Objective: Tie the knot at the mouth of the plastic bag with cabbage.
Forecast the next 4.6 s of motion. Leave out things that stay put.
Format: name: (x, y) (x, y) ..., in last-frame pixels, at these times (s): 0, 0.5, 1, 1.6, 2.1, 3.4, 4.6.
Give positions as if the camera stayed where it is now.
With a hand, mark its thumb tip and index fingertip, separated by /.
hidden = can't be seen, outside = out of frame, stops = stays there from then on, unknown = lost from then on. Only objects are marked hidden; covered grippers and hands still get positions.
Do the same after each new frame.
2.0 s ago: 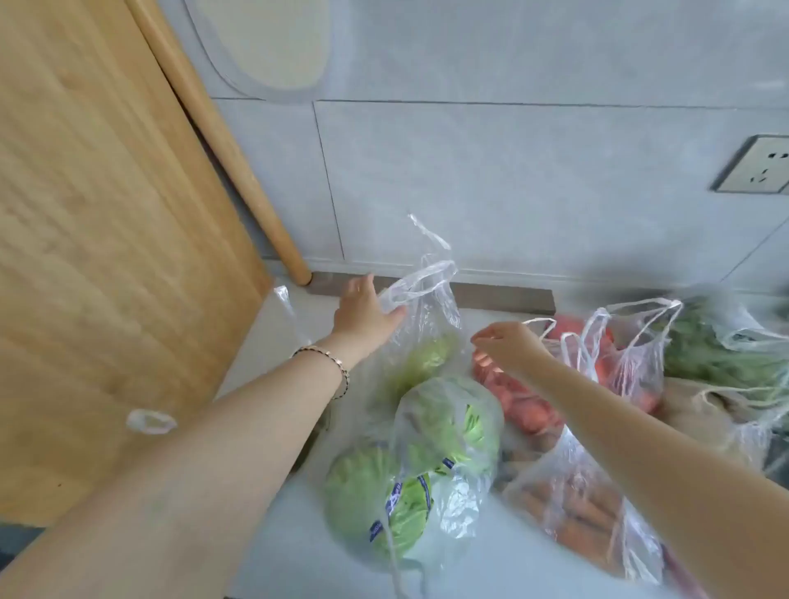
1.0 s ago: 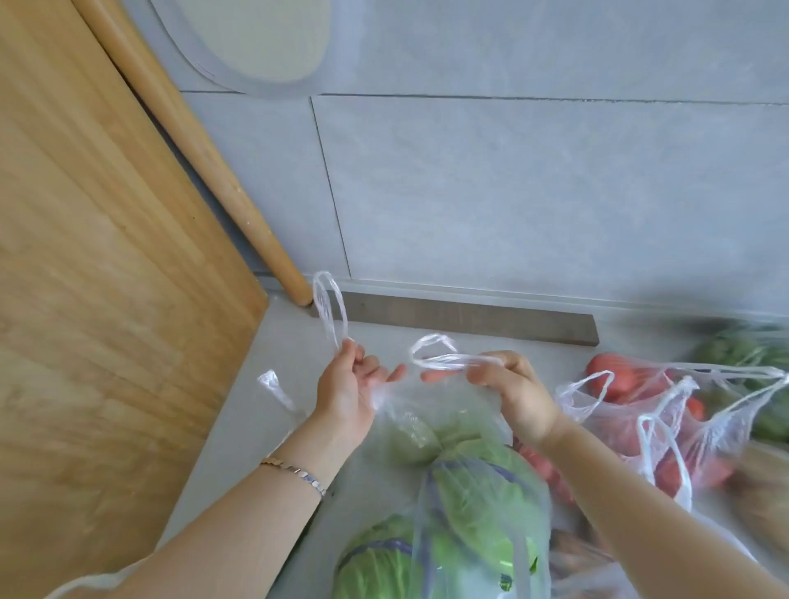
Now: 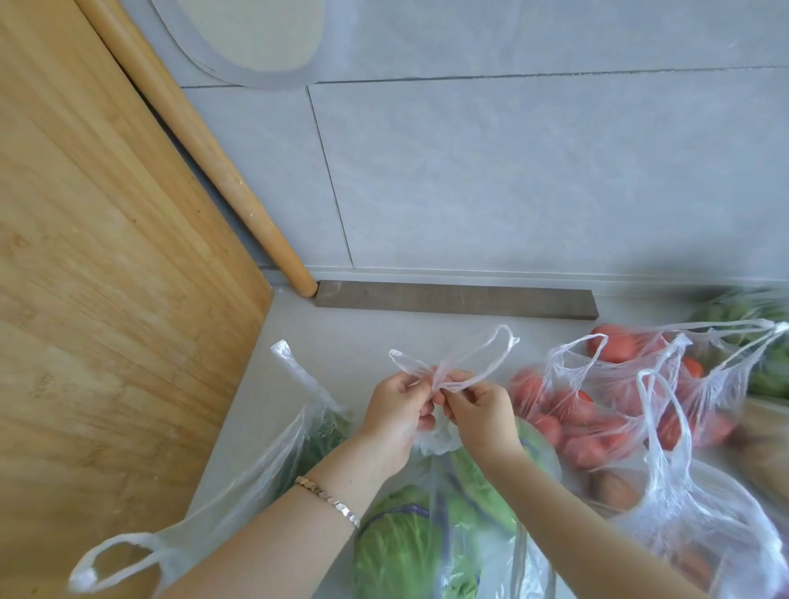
clear plastic bag with pale green squash: (438, 432) (449, 435) (430, 428) (430, 405) (433, 413) (439, 403) (426, 427)
left hand: (433, 378)/(446, 380) (438, 388)/(448, 399) (422, 362)/(432, 378) (356, 351)/(355, 356) (426, 418)/(423, 397) (449, 351)/(444, 321) (442, 373)/(441, 382)
right hand: (443, 389)/(429, 395) (461, 369)/(462, 389) (444, 424)/(426, 391) (537, 352)/(542, 336) (452, 406)/(435, 395) (477, 310)/(459, 303) (432, 373)/(428, 390)

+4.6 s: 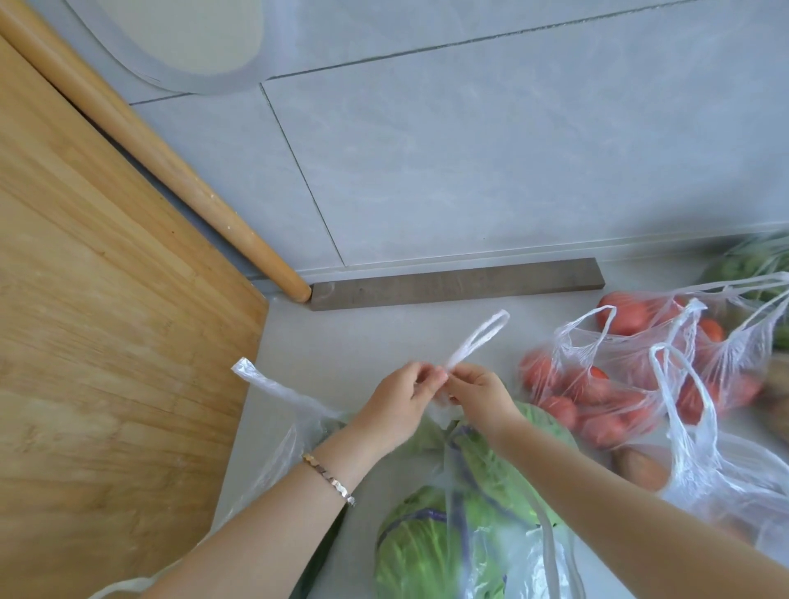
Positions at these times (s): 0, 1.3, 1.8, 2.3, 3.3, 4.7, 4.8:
clear plastic bag with two cabbages: (469, 513) (469, 513) (469, 513) (469, 513) (489, 579) (465, 583) (455, 583)
left hand: (443, 370)/(444, 378) (440, 397)/(443, 406) (431, 387)/(435, 400) (427, 395)/(431, 410) (499, 590)/outside (418, 471)/(446, 492) (424, 469)/(441, 507)
right hand: (433, 371)/(430, 390) (437, 396)/(433, 402) (445, 398)/(440, 391) (457, 412)/(452, 418) (529, 540)/(526, 521) (469, 441)/(464, 462) (437, 457)/(432, 468)

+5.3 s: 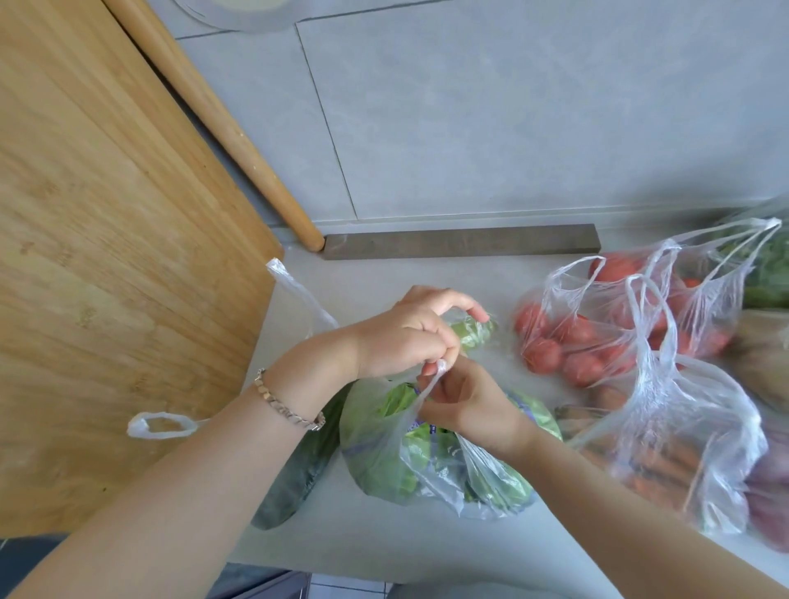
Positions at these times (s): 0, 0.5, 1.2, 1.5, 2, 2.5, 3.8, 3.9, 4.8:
clear plastic bag with two cabbages: (434, 451) (439, 458) (443, 459) (445, 459) (448, 460) (438, 447) (451, 433) (453, 435) (452, 457)
left hand: (441, 354)/(433, 375) (425, 387)/(439, 373) (428, 378)/(427, 402) (444, 394)/(419, 412) (440, 380)/(425, 398) (387, 423)/(360, 432) (421, 364)/(431, 363) (420, 369)/(432, 368) (468, 388)/(461, 380)
right hand: (405, 410)/(417, 396) (429, 379)/(423, 404) (446, 370)/(445, 390) (430, 386)/(437, 382) (437, 413)/(428, 407) (491, 446)/(511, 477) (452, 466)/(425, 463) (463, 474)/(434, 473) (434, 410)/(437, 430)

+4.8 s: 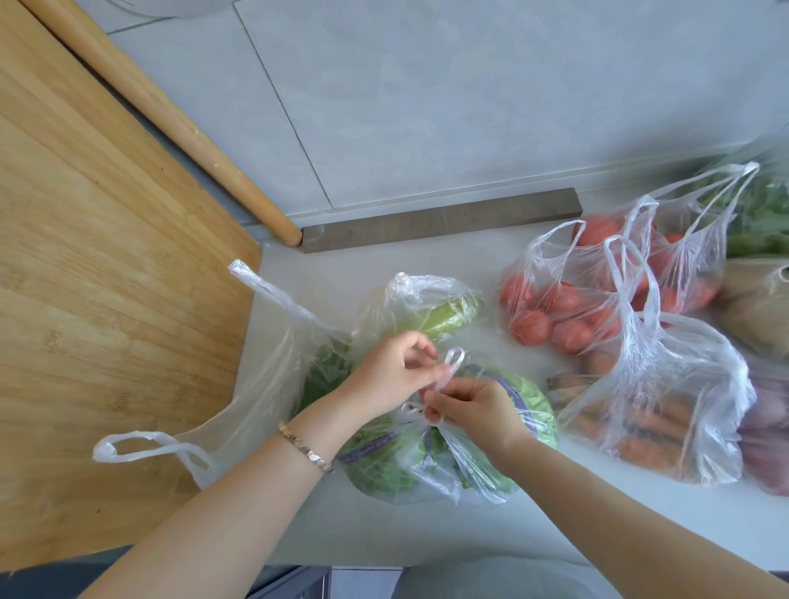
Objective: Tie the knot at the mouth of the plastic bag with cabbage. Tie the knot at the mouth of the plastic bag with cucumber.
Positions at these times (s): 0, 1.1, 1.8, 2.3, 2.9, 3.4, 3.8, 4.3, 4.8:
clear plastic bag with cucumbers: (311, 383) (311, 383) (311, 383) (311, 383) (311, 383) (311, 383) (311, 383) (158, 505) (141, 465)
left hand: (453, 371)/(446, 363) (444, 402)/(432, 414) (435, 410)/(427, 424) (431, 396)/(426, 410) (423, 399)/(427, 403) (403, 396)/(403, 408) (332, 373)/(322, 359) (216, 412)/(187, 439) (170, 365)/(201, 361)
right hand: (422, 396)/(425, 416) (426, 388)/(435, 387) (425, 404)/(409, 400) (431, 403)/(427, 399) (434, 416)/(415, 413) (457, 449)/(447, 447) (382, 336)/(377, 320) (261, 296)/(272, 342) (310, 296)/(292, 316)

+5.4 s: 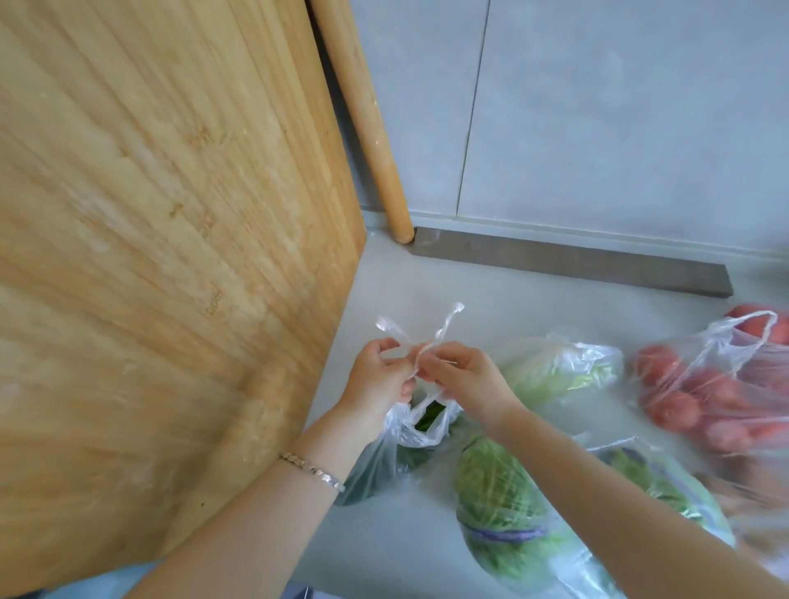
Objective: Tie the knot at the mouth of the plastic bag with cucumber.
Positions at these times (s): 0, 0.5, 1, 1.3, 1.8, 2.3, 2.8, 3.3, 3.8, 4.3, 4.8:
clear plastic bag with cucumbers: (404, 438) (417, 439) (398, 443) (403, 442) (392, 436) (396, 447) (402, 442) (393, 454) (394, 454) (386, 449) (395, 460)
left hand: (427, 345)/(414, 345) (411, 369)/(421, 370) (419, 362)/(422, 370) (403, 354)/(418, 370) (343, 368)/(357, 374) (409, 371)/(419, 381) (373, 336)/(383, 360) (433, 385)/(433, 394) (429, 405)/(426, 421) (424, 406)/(422, 415) (426, 401)/(431, 401)
right hand: (418, 358)/(414, 373) (423, 369)/(421, 384) (422, 406)/(421, 413) (439, 345)/(417, 371) (457, 356)/(450, 393) (408, 396)/(401, 389) (405, 398)/(414, 420) (409, 399)/(396, 405) (417, 386)/(417, 401) (413, 401)/(400, 393) (418, 405)/(417, 399)

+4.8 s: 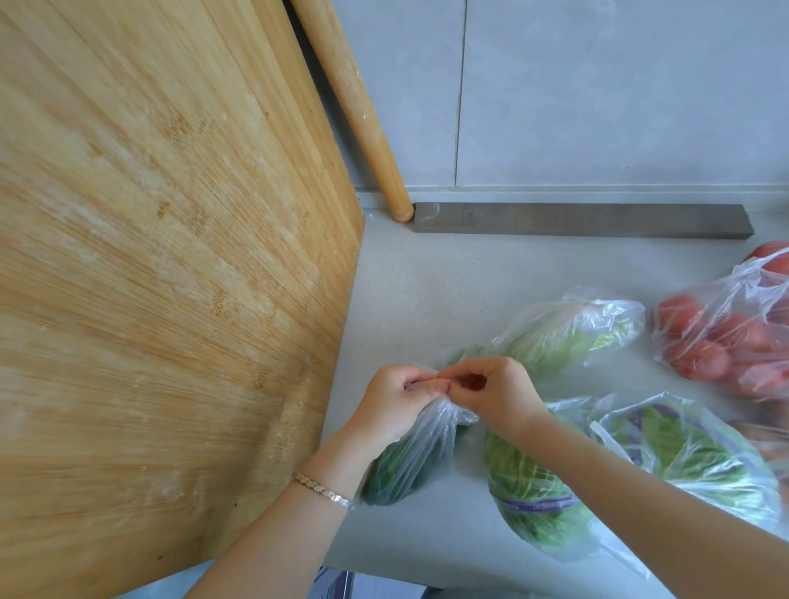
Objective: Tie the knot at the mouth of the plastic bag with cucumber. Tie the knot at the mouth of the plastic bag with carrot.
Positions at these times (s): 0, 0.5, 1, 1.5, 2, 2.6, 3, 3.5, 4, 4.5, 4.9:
clear plastic bag with cucumbers: (422, 442) (430, 439) (427, 447) (423, 449) (463, 450) stops
clear plastic bag with carrots: (764, 447) (764, 447) (764, 447) (764, 447) (764, 447) outside outside outside outside outside outside
left hand: (447, 379)/(451, 379) (450, 383)/(444, 392) (442, 386)/(453, 395) (415, 387)/(418, 406) (568, 348)/(562, 350) outside outside outside outside outside outside
right hand: (439, 384)/(437, 378) (453, 402)/(439, 390) (454, 386)/(450, 391) (456, 415)/(463, 426) (571, 383)/(552, 382) outside outside outside outside outside outside

